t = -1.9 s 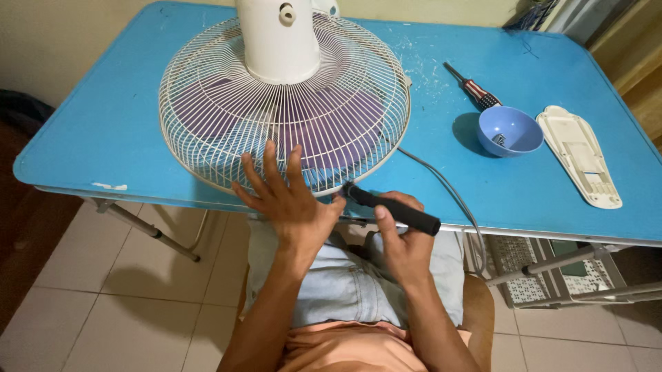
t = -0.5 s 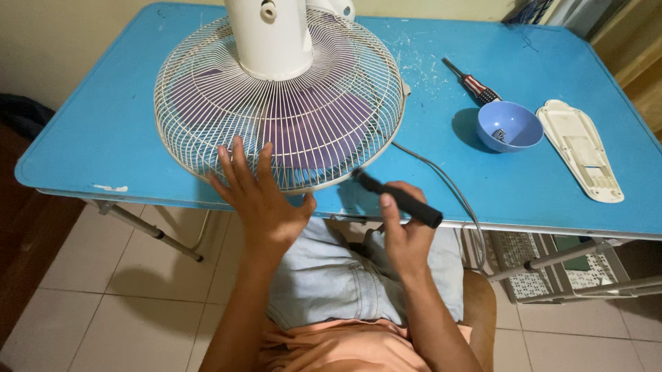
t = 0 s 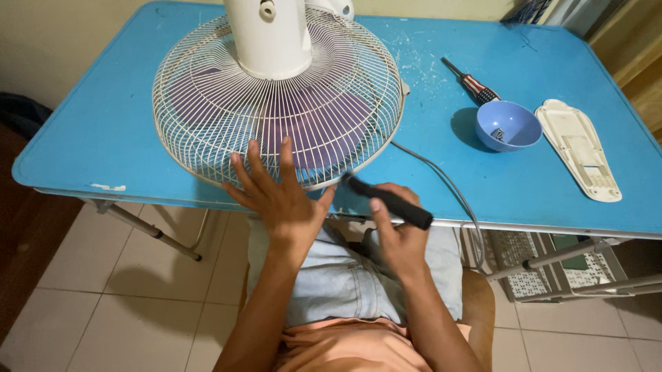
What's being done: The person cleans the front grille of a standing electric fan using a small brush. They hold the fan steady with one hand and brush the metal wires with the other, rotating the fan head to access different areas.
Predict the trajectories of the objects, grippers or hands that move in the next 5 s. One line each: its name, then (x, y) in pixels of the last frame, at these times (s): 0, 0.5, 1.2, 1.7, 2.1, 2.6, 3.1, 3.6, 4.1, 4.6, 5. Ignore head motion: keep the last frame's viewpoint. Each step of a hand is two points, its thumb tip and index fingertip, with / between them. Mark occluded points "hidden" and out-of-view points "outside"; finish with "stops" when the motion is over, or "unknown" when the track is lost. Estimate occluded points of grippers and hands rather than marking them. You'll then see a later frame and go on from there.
small black brush: (389, 200) (396, 198) (395, 196) (394, 191) (394, 186) (391, 187) (377, 192) (393, 185) (382, 191) (395, 185) (398, 187)
left hand: (336, 188)/(285, 141) (337, 190)/(285, 141) (334, 184)/(292, 140) (340, 187)/(296, 139) (341, 183)/(298, 140) (324, 181)/(282, 140) (322, 186)/(270, 139) (331, 191)/(293, 134) (330, 184)/(300, 133) (326, 185)/(293, 135) (324, 186)/(295, 137)
right hand: (374, 200)/(380, 189) (380, 199)/(387, 189) (379, 197)/(388, 186) (378, 189)/(385, 178) (380, 182)/(383, 175) (374, 185)/(383, 177) (360, 192)/(369, 182) (374, 182)/(383, 175) (366, 190)/(375, 180) (379, 183)/(385, 177) (383, 183)/(387, 178)

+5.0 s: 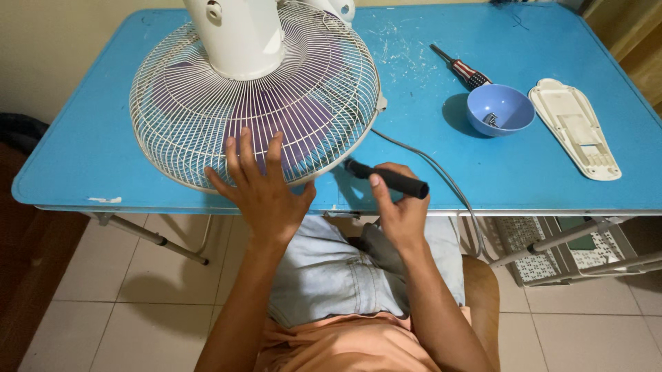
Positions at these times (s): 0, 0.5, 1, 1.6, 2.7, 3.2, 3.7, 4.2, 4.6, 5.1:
small black brush: (388, 179) (375, 184) (391, 175) (371, 183) (377, 177) (384, 169) (373, 172) (381, 169) stops
left hand: (315, 183)/(279, 136) (326, 179)/(290, 129) (325, 175)/(311, 132) (308, 178)/(294, 141) (324, 174)/(297, 132) (312, 174)/(290, 136) (296, 177)/(274, 142) (305, 184)/(281, 137) (324, 176)/(310, 130) (316, 170)/(310, 130)
right hand: (372, 177)/(376, 171) (361, 185)/(364, 176) (376, 172)/(381, 164) (356, 183)/(363, 173) (361, 176)/(367, 169) (369, 169)/(376, 161) (359, 172)/(363, 163) (367, 168)/(372, 161) stops

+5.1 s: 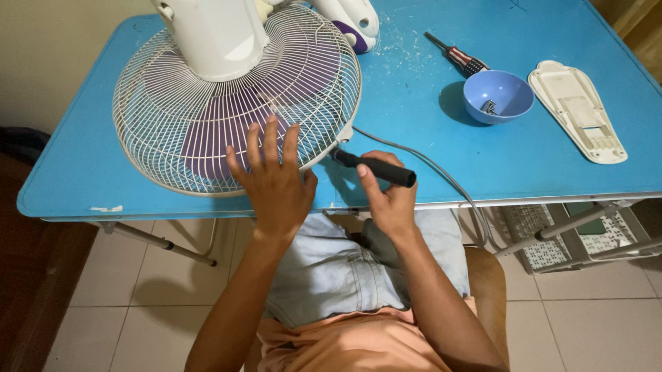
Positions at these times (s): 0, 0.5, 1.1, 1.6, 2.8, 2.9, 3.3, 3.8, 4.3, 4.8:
small black brush: (374, 167) (378, 164) (366, 169) (376, 167) (387, 120) (383, 124) (382, 126) (382, 128) (383, 125) (377, 132)
left hand: (307, 169)/(297, 129) (300, 173)/(286, 134) (294, 177)/(279, 136) (289, 182)/(274, 140) (314, 167)/(286, 132) (315, 161)/(284, 131) (317, 163)/(285, 132) (311, 164)/(285, 131) (306, 166)/(281, 133) (301, 173)/(272, 138)
right hand: (362, 166)/(366, 157) (365, 162)/(369, 156) (354, 171)/(360, 162) (364, 166)/(367, 160) (375, 122)/(377, 121) (371, 128)/(371, 125) (371, 128)/(370, 125) (370, 131)/(369, 129) (373, 128)/(371, 124) (369, 135)/(367, 133)

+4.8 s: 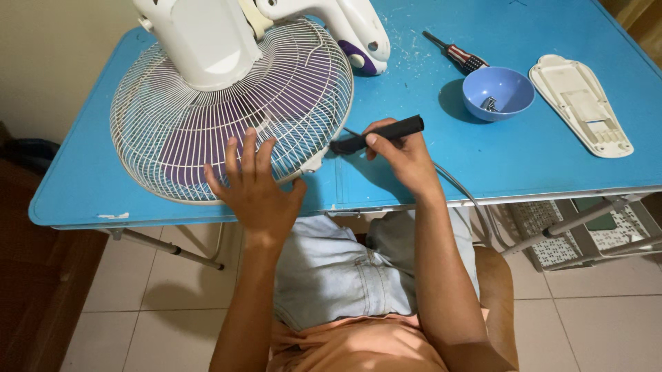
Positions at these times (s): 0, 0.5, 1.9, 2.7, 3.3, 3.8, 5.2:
small black brush: (378, 135) (384, 131) (384, 129) (368, 138) (379, 132) (365, 140) (374, 132)
left hand: (302, 177)/(272, 143) (298, 177)/(271, 145) (296, 180)/(268, 143) (297, 181)/(267, 143) (295, 180)/(268, 144) (291, 183)/(264, 146) (278, 199)/(248, 147)
right hand: (369, 138)/(367, 136) (375, 132)/(373, 130) (373, 131)/(372, 130) (362, 143)/(360, 139) (369, 132)/(368, 132) (357, 145)/(357, 141) (362, 133)/(363, 133)

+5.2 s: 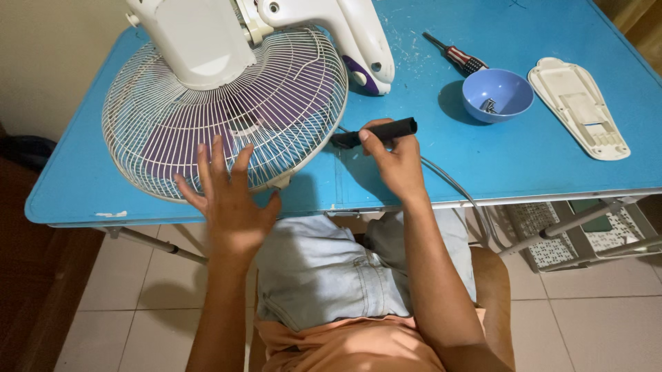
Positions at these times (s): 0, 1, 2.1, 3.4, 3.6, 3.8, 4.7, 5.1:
small black brush: (374, 133) (373, 132) (367, 135) (352, 143) (355, 137) (351, 142) (358, 136) (356, 138)
left hand: (279, 200)/(248, 148) (298, 178)/(265, 143) (271, 195)/(241, 153) (253, 200)/(218, 150) (273, 191)/(239, 142) (294, 178)/(264, 134) (290, 175)/(275, 137) (286, 178)/(273, 145)
right hand: (363, 134)/(364, 134) (361, 134)/(362, 132) (355, 137)/(358, 132) (339, 147)/(341, 142) (342, 141)/(345, 136) (339, 147)/(341, 140) (346, 138)/(350, 129) (344, 139)/(348, 130)

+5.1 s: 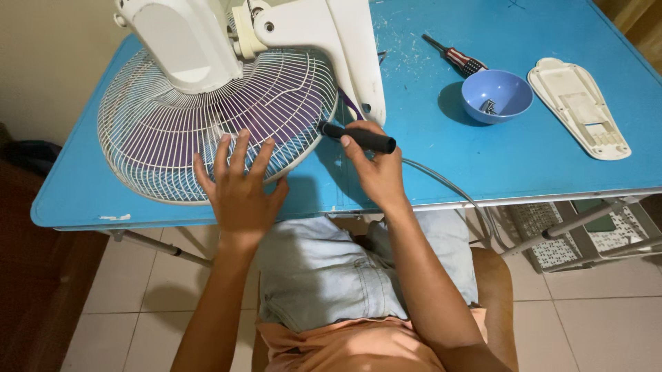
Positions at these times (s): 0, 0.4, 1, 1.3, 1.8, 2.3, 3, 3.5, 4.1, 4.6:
white electric fan with purple blades: (224, 97) (226, 95) (225, 95) (225, 94) (226, 95) (227, 95) (228, 95) (228, 96) (234, 97) (238, 99)
small black brush: (357, 137) (354, 146) (365, 135) (367, 135) (362, 138) (358, 141) (371, 118) (370, 102) (382, 107) (377, 106)
left hand: (287, 178)/(273, 146) (276, 185)/(265, 151) (267, 190)/(256, 152) (266, 192)/(255, 154) (265, 193)/(255, 154) (264, 193)/(253, 156) (263, 193)/(253, 156) (261, 194)/(252, 156) (302, 178)/(286, 128) (299, 175)/(288, 129)
right hand: (344, 139)/(348, 130) (341, 146)/(343, 140) (353, 139)/(356, 130) (352, 140)/(357, 129) (348, 144)/(354, 130) (343, 145)/(352, 125) (361, 126)/(369, 111) (359, 107)/(365, 99) (374, 108)/(373, 103) (371, 107)/(367, 104)

